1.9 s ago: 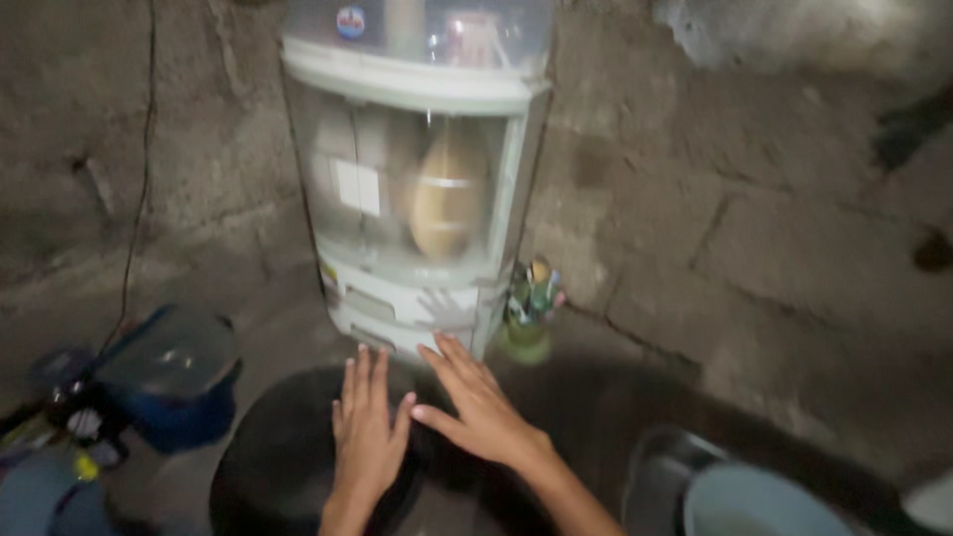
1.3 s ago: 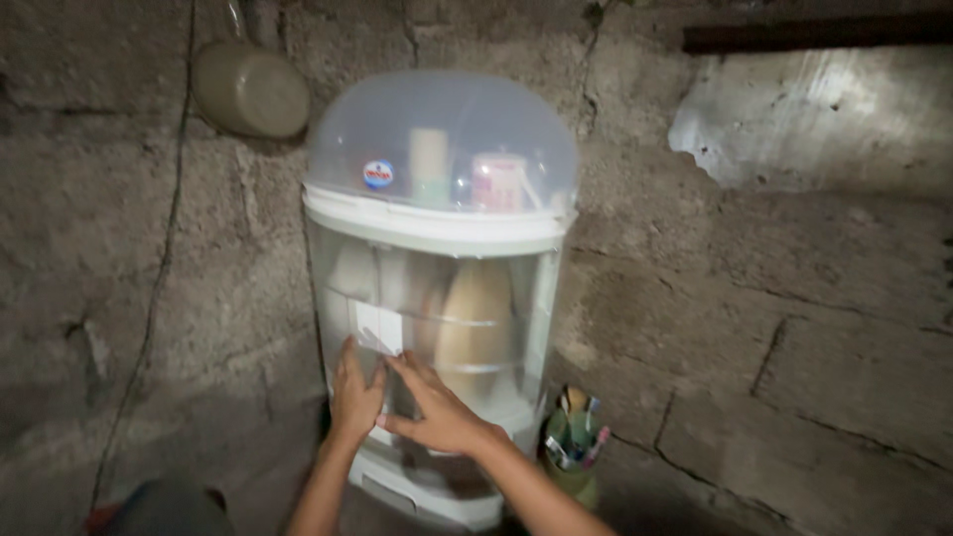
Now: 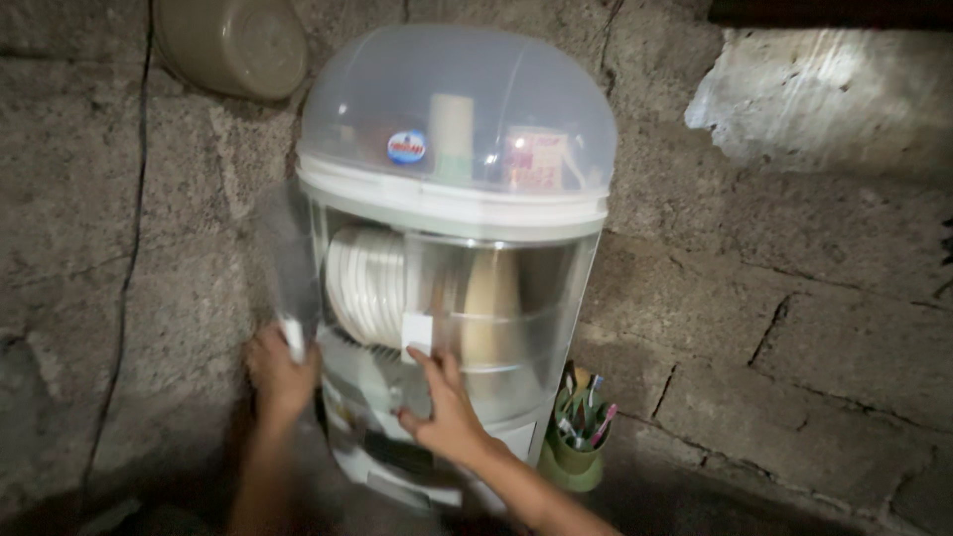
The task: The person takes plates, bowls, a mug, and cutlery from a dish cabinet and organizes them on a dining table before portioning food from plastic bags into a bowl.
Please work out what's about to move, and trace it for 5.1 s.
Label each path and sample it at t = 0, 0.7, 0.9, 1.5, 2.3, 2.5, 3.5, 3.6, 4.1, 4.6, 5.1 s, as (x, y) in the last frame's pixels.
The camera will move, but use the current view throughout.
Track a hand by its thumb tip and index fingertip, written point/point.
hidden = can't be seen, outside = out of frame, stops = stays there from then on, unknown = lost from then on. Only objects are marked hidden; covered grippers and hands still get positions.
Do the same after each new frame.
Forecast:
clear left cabinet door: (289, 275) (147, 319) (147, 319) (147, 319) (147, 319) (147, 319) (147, 319) (147, 319) (147, 319) hidden hidden
clear right cabinet door: (499, 328) (533, 366) (546, 361) (541, 398) (541, 398) (541, 398) (541, 398) (541, 398) (541, 398) hidden hidden
white bowl with blue dots: hidden (440, 323) (440, 323) (440, 323) (392, 335) (383, 333) (267, 370) (254, 401) outside hidden hidden
left hand: (318, 348)/(278, 331) (374, 388)/(382, 332) (384, 381)/(385, 333) (424, 368)/(428, 357) (395, 353)/(394, 352) (375, 340)/(374, 340) (219, 395)/(220, 390) (203, 428)/(205, 420) outside unknown
right hand: (401, 416)/(412, 347) (427, 485)/(430, 434) (433, 495)/(432, 441) (407, 434)/(428, 370) (395, 442)/(414, 373) (410, 417)/(414, 356) (383, 455)/(400, 385) (361, 477)/(388, 408) outside unknown

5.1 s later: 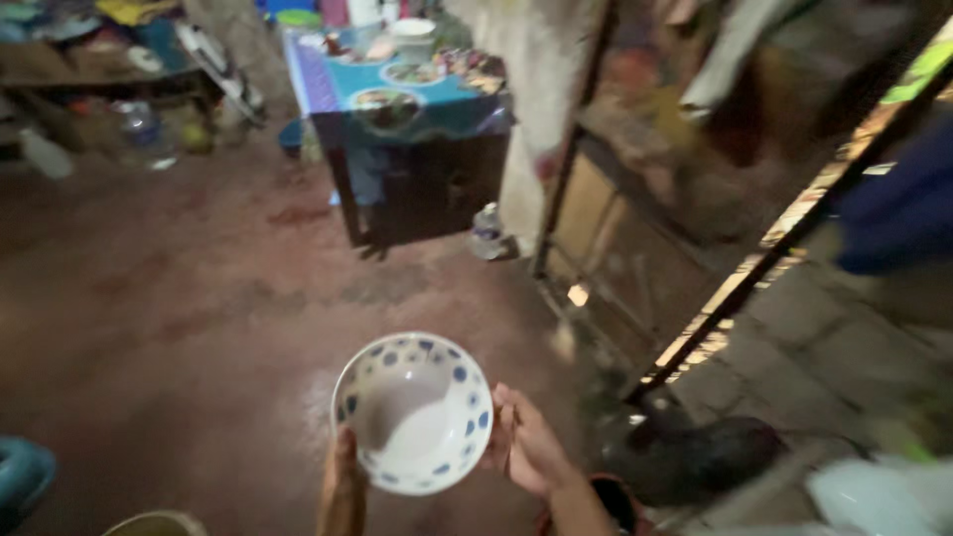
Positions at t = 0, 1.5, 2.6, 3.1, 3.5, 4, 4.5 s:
white bowl with blue dots: (412, 412) (330, 80) (343, 75) (343, 63) (333, 32) hidden hidden
left hand: (340, 418)/(353, 395) (309, 107)/(310, 106) (325, 104)/(323, 103) (308, 92)/(302, 90) (255, 104)/(239, 99) (261, 205)/(238, 206) (397, 345)/(398, 359)
right hand: (503, 384)/(467, 395) (368, 105)/(365, 106) (366, 99)/(365, 100) (363, 83)/(367, 70) (284, 80)/(272, 66) (246, 179)/(220, 178) (295, 363)/(288, 385)

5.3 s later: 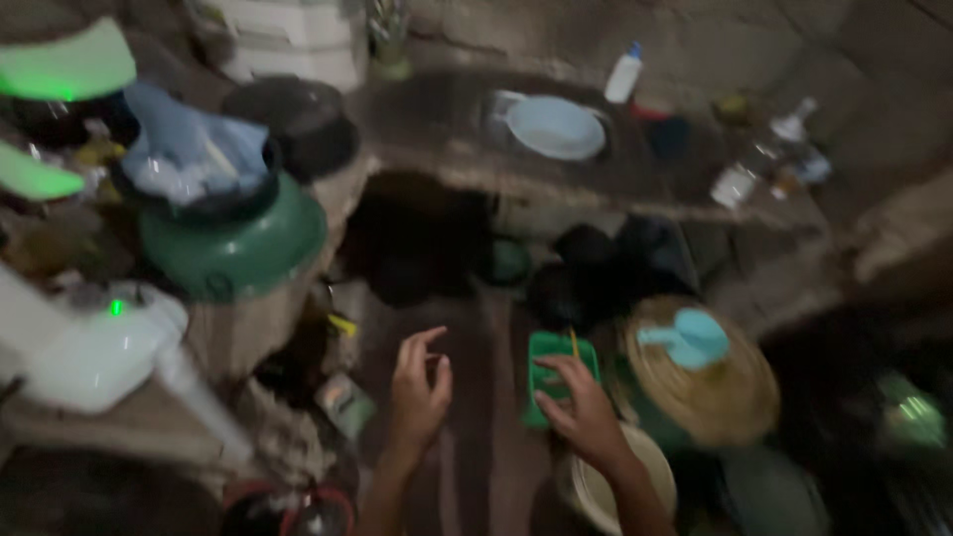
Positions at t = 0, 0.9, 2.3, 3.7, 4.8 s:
clear left cabinet door: hidden (254, 21) (254, 21) outside (100, 27)
clear right cabinet door: hidden (463, 79) (463, 79) (463, 79) (312, 77)
white plate with green and black pattern: hidden (367, 45) (181, 33) (164, 169) (132, 236)
left hand: (442, 359)/(439, 332) (340, 211)/(345, 194) (195, 44)/(164, 52) outside (33, 166)/(55, 188)
right hand: (536, 394)/(536, 363) (364, 285)/(368, 243) (221, 142)/(225, 84) (251, 201)/(236, 204) (247, 168)/(247, 106)

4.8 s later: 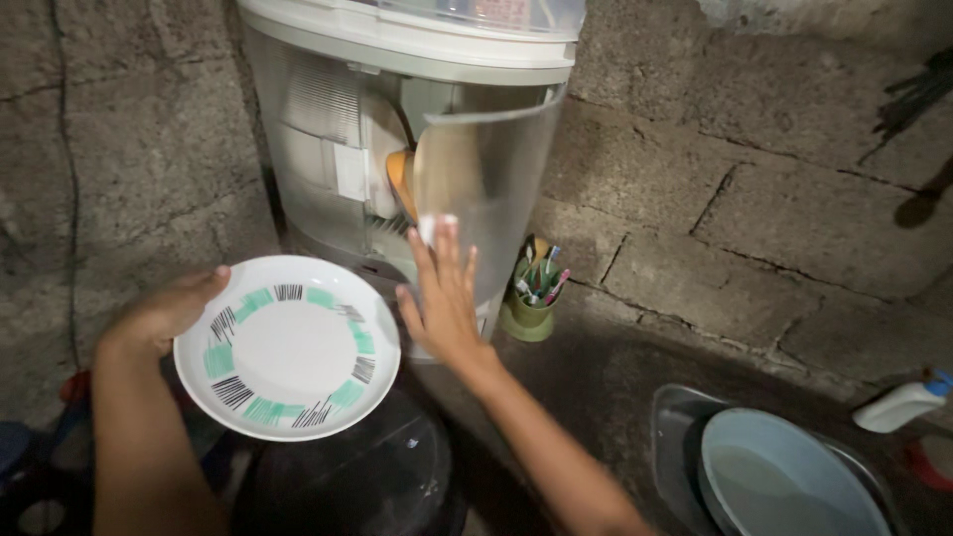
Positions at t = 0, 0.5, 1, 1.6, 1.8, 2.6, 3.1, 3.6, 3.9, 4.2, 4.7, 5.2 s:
clear right cabinet door: (488, 208) (444, 216) hidden hidden hidden hidden hidden hidden hidden hidden hidden hidden
white plate with green and black pattern: (287, 347) (280, 352) (253, 392) hidden hidden hidden hidden hidden hidden hidden hidden hidden
left hand: (224, 268)/(237, 282) (187, 296)/(212, 310) (131, 345)/(170, 350) unknown
right hand: (403, 289)/(417, 231) (395, 294)/(404, 237) (355, 326)/(349, 311) outside unknown

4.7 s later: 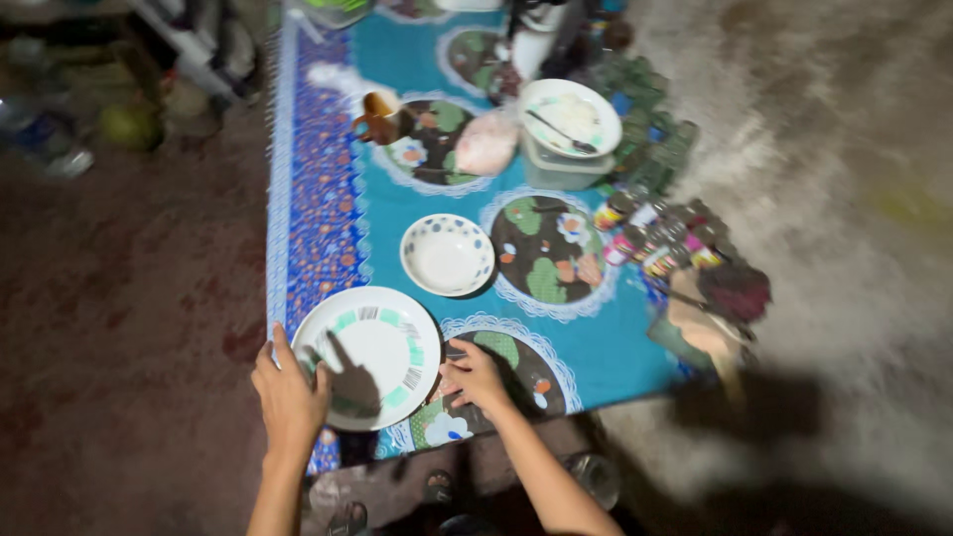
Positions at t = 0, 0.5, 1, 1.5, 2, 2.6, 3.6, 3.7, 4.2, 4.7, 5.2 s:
left hand: (323, 369)/(273, 330) (482, 443)/(477, 376) outside unknown
right hand: (443, 370)/(451, 345) (604, 517)/(607, 487) outside unknown

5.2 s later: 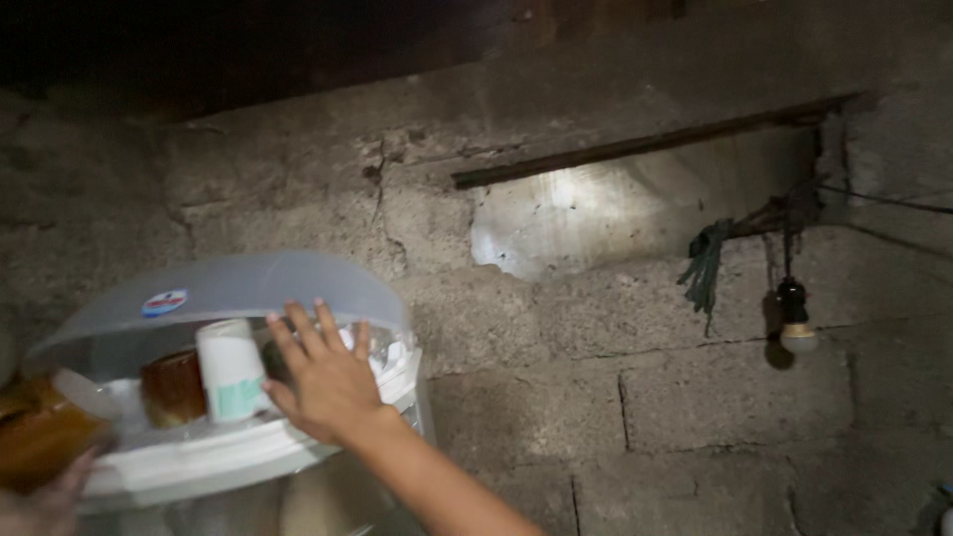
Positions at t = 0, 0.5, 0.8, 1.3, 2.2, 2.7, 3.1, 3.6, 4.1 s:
translucent domed cabinet lid: (231, 298) (250, 327) (298, 363) hidden hidden hidden hidden hidden hidden
brown and cream mug: (45, 432) (84, 473) outside outside hidden hidden hidden hidden hidden
left hand: (29, 401)/(67, 401) (13, 535)/(92, 455) outside/(186, 514) outside unknown
right hand: (266, 385)/(276, 313) (303, 453)/(311, 385) outside/(308, 462) outside unknown

